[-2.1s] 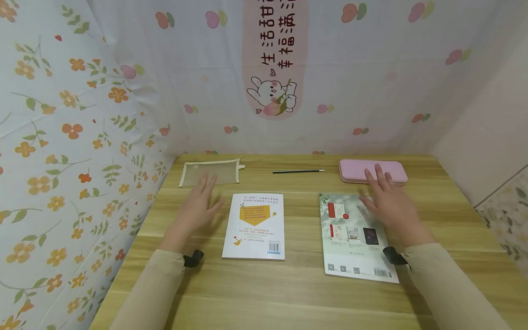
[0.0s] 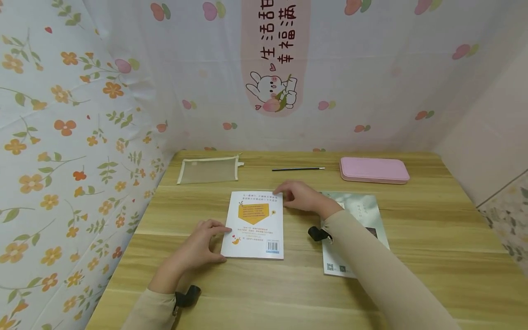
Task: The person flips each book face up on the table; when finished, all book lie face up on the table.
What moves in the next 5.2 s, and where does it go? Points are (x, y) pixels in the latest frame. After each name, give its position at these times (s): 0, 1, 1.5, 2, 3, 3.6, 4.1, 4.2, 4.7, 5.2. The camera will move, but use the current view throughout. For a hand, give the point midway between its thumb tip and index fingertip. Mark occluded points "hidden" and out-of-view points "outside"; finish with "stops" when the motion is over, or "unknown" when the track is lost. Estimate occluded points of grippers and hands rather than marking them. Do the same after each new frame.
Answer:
white children's book with orange bear cover: (253, 224) (253, 225) (251, 224) (250, 224) (250, 218) (249, 211) (249, 207) stops
left hand: (231, 247) (230, 246) (230, 246) (230, 248) (223, 245) (221, 241) (222, 240) stops
right hand: (280, 200) (280, 201) (280, 200) (281, 199) (283, 193) (278, 182) (274, 175) (274, 173) (273, 167) (273, 165)

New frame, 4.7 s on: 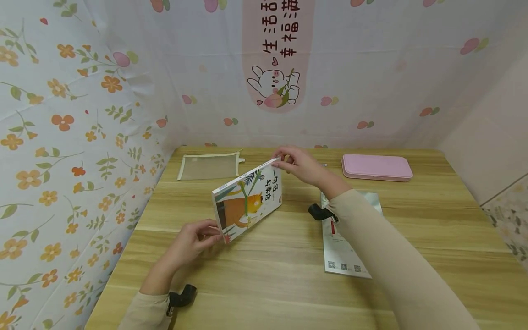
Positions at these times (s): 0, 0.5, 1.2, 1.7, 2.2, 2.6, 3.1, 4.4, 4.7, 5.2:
white children's book with orange bear cover: (249, 199) (249, 201) (250, 205) (253, 210) (254, 215) (256, 219) stops
left hand: (224, 236) (223, 234) (224, 237) (225, 236) (225, 233) (231, 243) (231, 245) (219, 212) (222, 206) (223, 207)
right hand: (275, 164) (275, 162) (275, 170) (273, 179) (272, 184) (270, 187) (270, 189) (283, 207) (289, 221) (292, 227)

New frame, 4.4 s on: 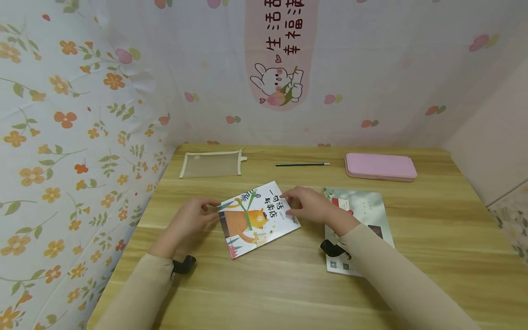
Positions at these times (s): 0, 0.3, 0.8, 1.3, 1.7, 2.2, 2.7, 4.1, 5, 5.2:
left hand: (221, 210) (224, 205) (225, 205) (224, 209) (223, 215) (222, 223) (226, 232) (238, 232) (292, 242) (306, 246)
right hand: (285, 206) (291, 221) (294, 226) (295, 222) (297, 215) (297, 207) (295, 198) (300, 192) (347, 214) (355, 215)

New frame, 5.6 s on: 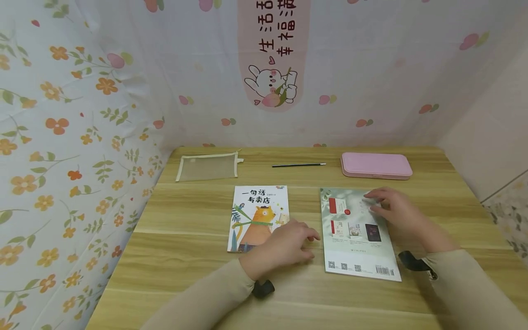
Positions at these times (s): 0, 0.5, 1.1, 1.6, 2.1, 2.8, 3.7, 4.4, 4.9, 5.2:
magazine with white front and pale green back: (356, 232) (356, 232) (356, 232) (356, 232) (357, 232) (358, 230) (359, 226) (358, 220) (357, 213) (355, 205)
left hand: (319, 249) (330, 259) (334, 263) (335, 262) (334, 261) (333, 262) (330, 257) (324, 249) (320, 241) (315, 232)
right hand: (371, 204) (380, 198) (380, 202) (380, 202) (382, 201) (384, 197) (388, 195) (394, 190) (399, 183) (400, 178)

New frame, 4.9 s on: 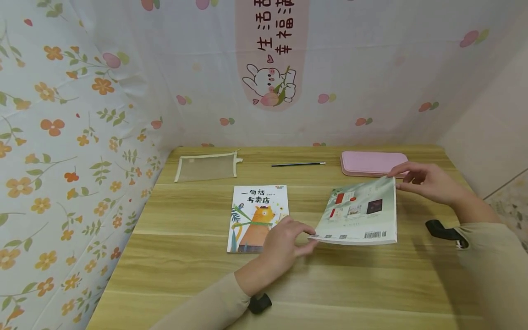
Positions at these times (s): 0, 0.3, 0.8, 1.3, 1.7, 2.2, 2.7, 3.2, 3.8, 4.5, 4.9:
magazine with white front and pale green back: (357, 213) (355, 205) (352, 193) (350, 194) (348, 197) (349, 211) (348, 218) (350, 222) stops
left hand: (320, 241) (315, 232) (310, 224) (305, 221) (303, 215) (305, 219) (310, 226) (311, 235) (307, 239) (303, 225) (311, 205)
right hand: (399, 182) (400, 177) (401, 170) (396, 174) (395, 177) (392, 184) (391, 196) (391, 201) (389, 203) (389, 209) (386, 222)

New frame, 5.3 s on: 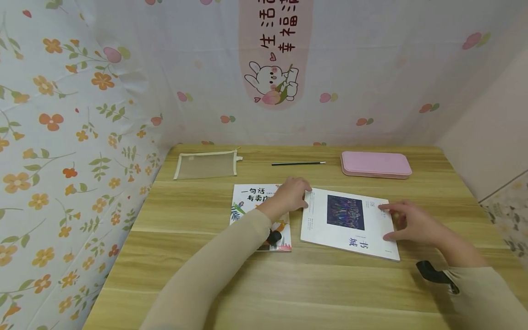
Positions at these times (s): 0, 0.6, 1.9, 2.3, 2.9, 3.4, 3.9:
left hand: (313, 199) (311, 204) (308, 214) (311, 208) (311, 218) (314, 235) (325, 248)
right hand: (384, 224) (384, 220) (381, 208) (390, 221) (388, 216) (383, 206) (377, 196)

